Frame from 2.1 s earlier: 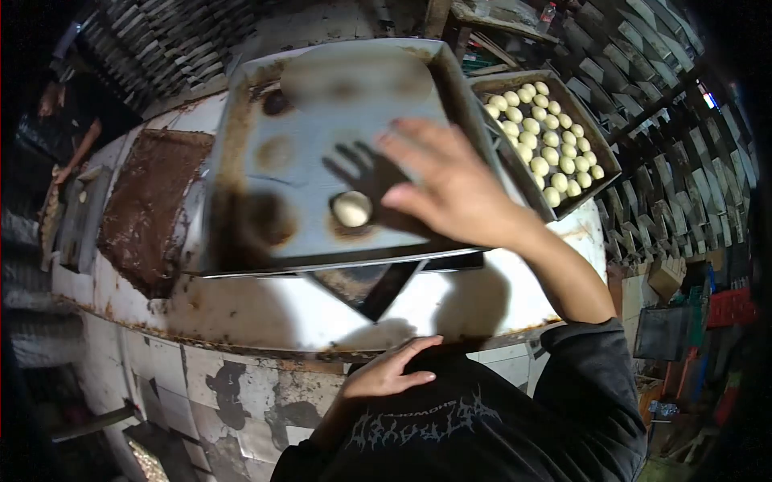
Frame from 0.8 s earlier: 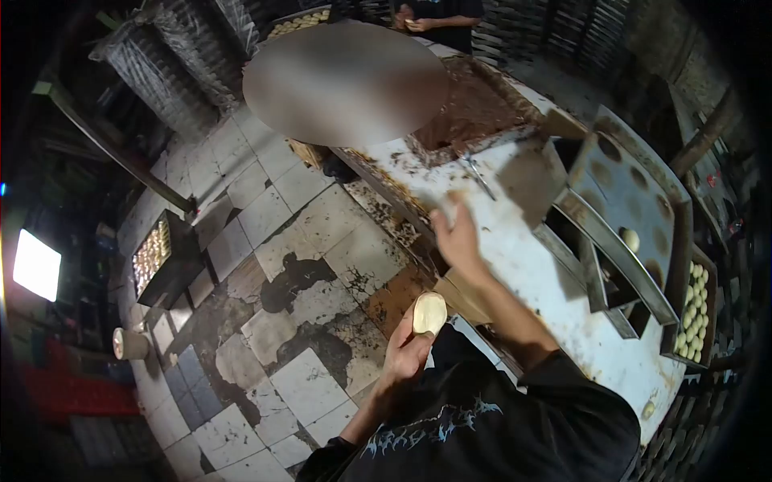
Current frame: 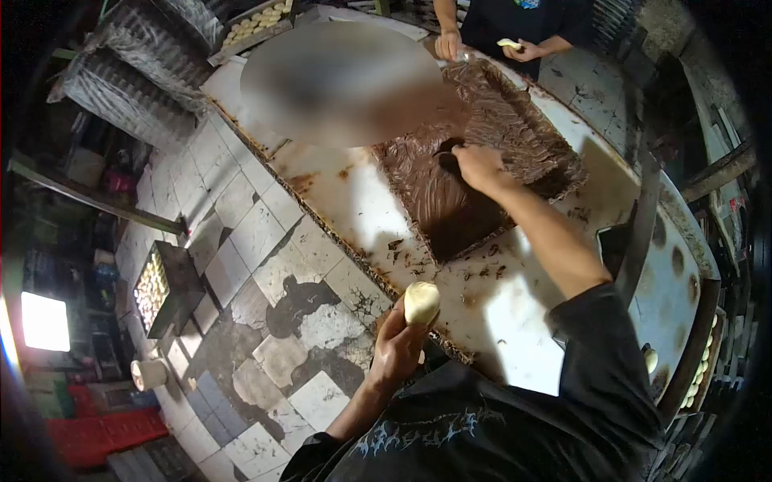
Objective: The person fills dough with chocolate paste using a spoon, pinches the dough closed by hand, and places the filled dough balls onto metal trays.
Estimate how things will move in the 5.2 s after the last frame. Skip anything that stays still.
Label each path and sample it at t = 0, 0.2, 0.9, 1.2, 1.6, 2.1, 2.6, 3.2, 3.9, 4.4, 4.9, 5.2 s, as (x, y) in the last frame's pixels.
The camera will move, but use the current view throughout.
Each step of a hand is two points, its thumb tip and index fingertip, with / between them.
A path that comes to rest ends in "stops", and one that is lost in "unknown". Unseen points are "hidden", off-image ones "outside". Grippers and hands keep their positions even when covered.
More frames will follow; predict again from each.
metal spoon: (454, 149) (448, 182) (368, 379) (407, 346) (425, 381) (480, 247) (483, 283) stops
pale dough ball: (421, 302) (405, 310) (351, 393) (343, 417) (394, 401) (387, 404) (458, 452) (611, 459) (611, 449) (610, 450) (659, 380) (662, 380)
left hand: (421, 321)/(420, 288) (405, 324)/(407, 295) (318, 405)/(343, 380) (306, 433)/(326, 411) (376, 422)/(391, 391) (381, 422)/(378, 396) (451, 445)/(463, 425) (614, 463)/(622, 447) (599, 455)/(615, 434) (555, 459)/(569, 441) (574, 464)/(588, 447) (597, 454)/(606, 436)
right hand: (466, 157)/(460, 153) (460, 181)/(461, 179) (398, 402)/(375, 393) (438, 362)/(425, 358) (445, 401)/(443, 397) (492, 276)/(487, 258) (463, 467)/(462, 452) (613, 473)/(621, 465) (608, 452)/(613, 449) (607, 450)/(615, 444) (658, 390)/(666, 375) (703, 381)/(706, 379)

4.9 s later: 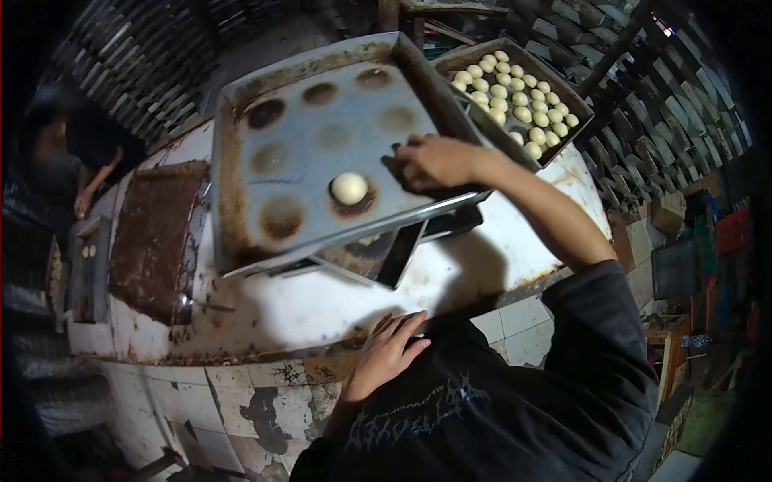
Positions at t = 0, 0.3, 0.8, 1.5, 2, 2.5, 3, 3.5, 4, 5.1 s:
metal spoon: (205, 305) (205, 305) (205, 305) (189, 301) (141, 291) (134, 318) (127, 351) (176, 299) (209, 309) (209, 309)
pale dough ball: hidden hidden (528, 138) (260, 444) (195, 339) (182, 377) (151, 366) (180, 446) (276, 429) (503, 247)
left hand: (427, 341)/(421, 312) (459, 298)/(449, 274) (414, 314)/(420, 276) (251, 459)/(242, 446) (181, 361)/(174, 342) (163, 380)/(167, 369) (131, 385)/(135, 367) (178, 470)/(163, 452) (264, 439)/(234, 406) (516, 264)/(509, 234)
right hand: (418, 180)/(407, 161) (502, 93)/(505, 87) (527, 157)/(534, 154) (188, 334)/(186, 322) (138, 297)/(138, 295) (162, 273)/(165, 272) (110, 347)/(107, 347) (176, 326)/(174, 323) (235, 449)/(237, 440) (518, 228)/(512, 224)

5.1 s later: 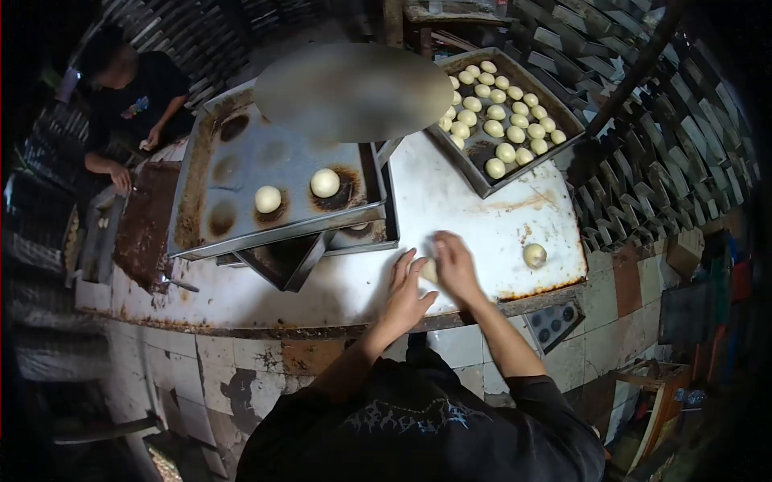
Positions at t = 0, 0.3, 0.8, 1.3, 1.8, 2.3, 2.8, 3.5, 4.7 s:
pale dough ball: (428, 270) (467, 268) (395, 315) (221, 213) stops
pale dough ball: hidden hidden hidden hidden (500, 151) (261, 378) (201, 391) (142, 318) (166, 389)
left hand: (429, 289)/(421, 257) (329, 326)/(326, 306) (269, 337)/(270, 326) (304, 324)/(306, 303) (390, 310)/(397, 286) (237, 382)/(241, 369) (178, 405)/(176, 388) (116, 326)/(124, 314) (145, 408)/(140, 389)
right hand: (438, 252)/(435, 246) (447, 259)/(450, 260) (367, 318)/(370, 299) (199, 176)/(220, 167) (493, 143)/(498, 134) (252, 414)/(237, 405) (165, 291)/(163, 277) (146, 239)/(149, 238) (159, 308)/(158, 303)

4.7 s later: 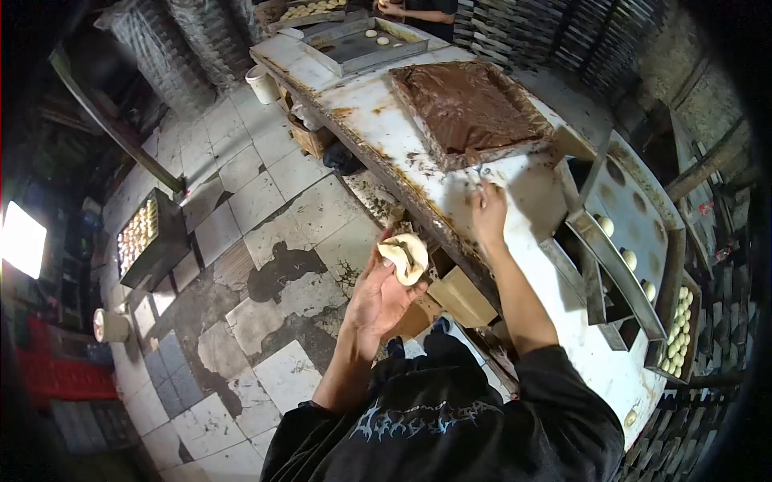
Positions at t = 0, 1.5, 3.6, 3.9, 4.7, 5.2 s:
metal spoon: (478, 172) (483, 191) (483, 191) (483, 191) (459, 142) (442, 109)
pale dough ball: (404, 258) (598, 403) (638, 230) stops
pale dough ball: hidden hidden (524, 336) (458, 338) (433, 147) (417, 122)
left hand: (395, 259)/(398, 228) (596, 377)/(595, 356) (527, 352)/(527, 333) (454, 356)/(463, 324) (434, 145)/(435, 137) (403, 115)/(417, 114)
right hand: (477, 192)/(477, 186) (614, 394)/(615, 393) (540, 399)/(540, 383) (447, 292)/(454, 262) (457, 112)/(456, 110) (460, 102)/(460, 104)

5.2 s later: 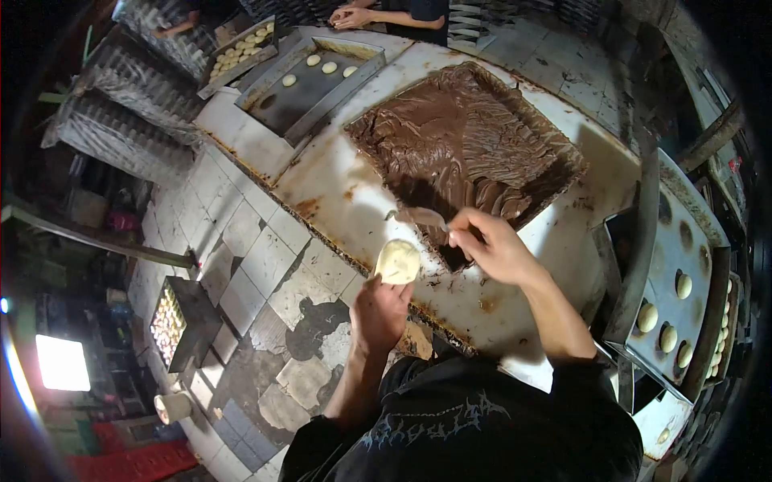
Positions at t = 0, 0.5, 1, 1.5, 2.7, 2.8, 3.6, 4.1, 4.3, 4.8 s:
metal spoon: (428, 219) (492, 259) (501, 290) stops
pale dough ball: (398, 261) (377, 333) (492, 456) (633, 456) (647, 414) (641, 429) (699, 308) stops
pale dough ball: hidden hidden hidden hidden hidden hidden hidden (730, 360) (670, 447) outside
left hand: (374, 270)/(394, 254) (359, 353)/(374, 312) (484, 445)/(489, 425) (637, 461)/(648, 442) (622, 445)/(643, 411) (617, 446)/(640, 411) (625, 449)/(643, 425) (646, 451)/(651, 429) (632, 460)/(640, 442) outside/(495, 473)
right hand: (454, 231)/(454, 232) (503, 283)/(502, 278) outside/(502, 477) (645, 463)/(648, 458) (651, 409)/(651, 409) (641, 426)/(649, 421) (739, 325)/(741, 317) (730, 359)/(732, 360) (659, 457)/(672, 452) (488, 434)/(491, 421)

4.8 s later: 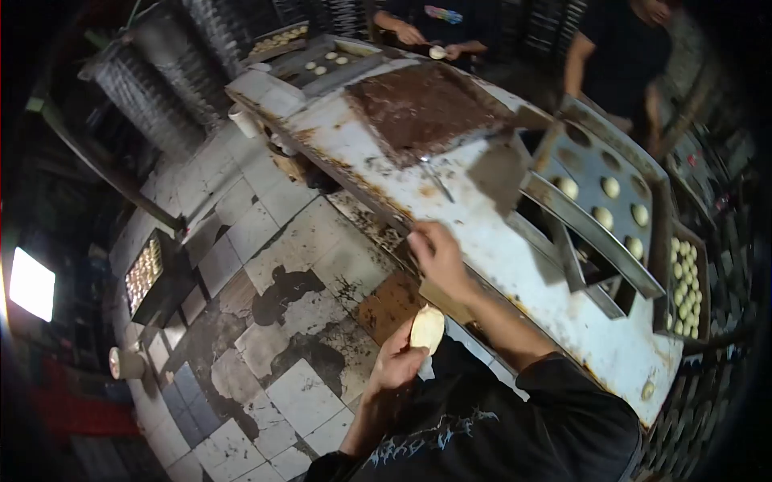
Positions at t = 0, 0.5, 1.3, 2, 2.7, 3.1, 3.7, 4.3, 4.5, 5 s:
metal spoon: (435, 178) (388, 146) (385, 128) (435, 175) stops
pale dough ball: (426, 330) (399, 191) (375, 129) (337, 227) (551, 307) (636, 344) (639, 353) (626, 242) (582, 131) (583, 158)
left hand: (431, 340)/(429, 307) (394, 188)/(395, 176) (360, 119)/(378, 120) (327, 225)/(331, 199) (552, 311)/(556, 290) (649, 341)/(645, 333) (586, 316)/(580, 304) (541, 311)/(547, 300) (529, 323)/(538, 307) (572, 345)/(573, 335)
right hand: (415, 234)/(418, 223) (396, 141)/(398, 139) (400, 102)/(404, 103) (414, 183)/(414, 179) (570, 311)/(568, 301) (639, 380)/(639, 376) (637, 347)/(638, 346) (633, 248)/(632, 227) (581, 124)/(586, 121) (698, 246)/(702, 249)

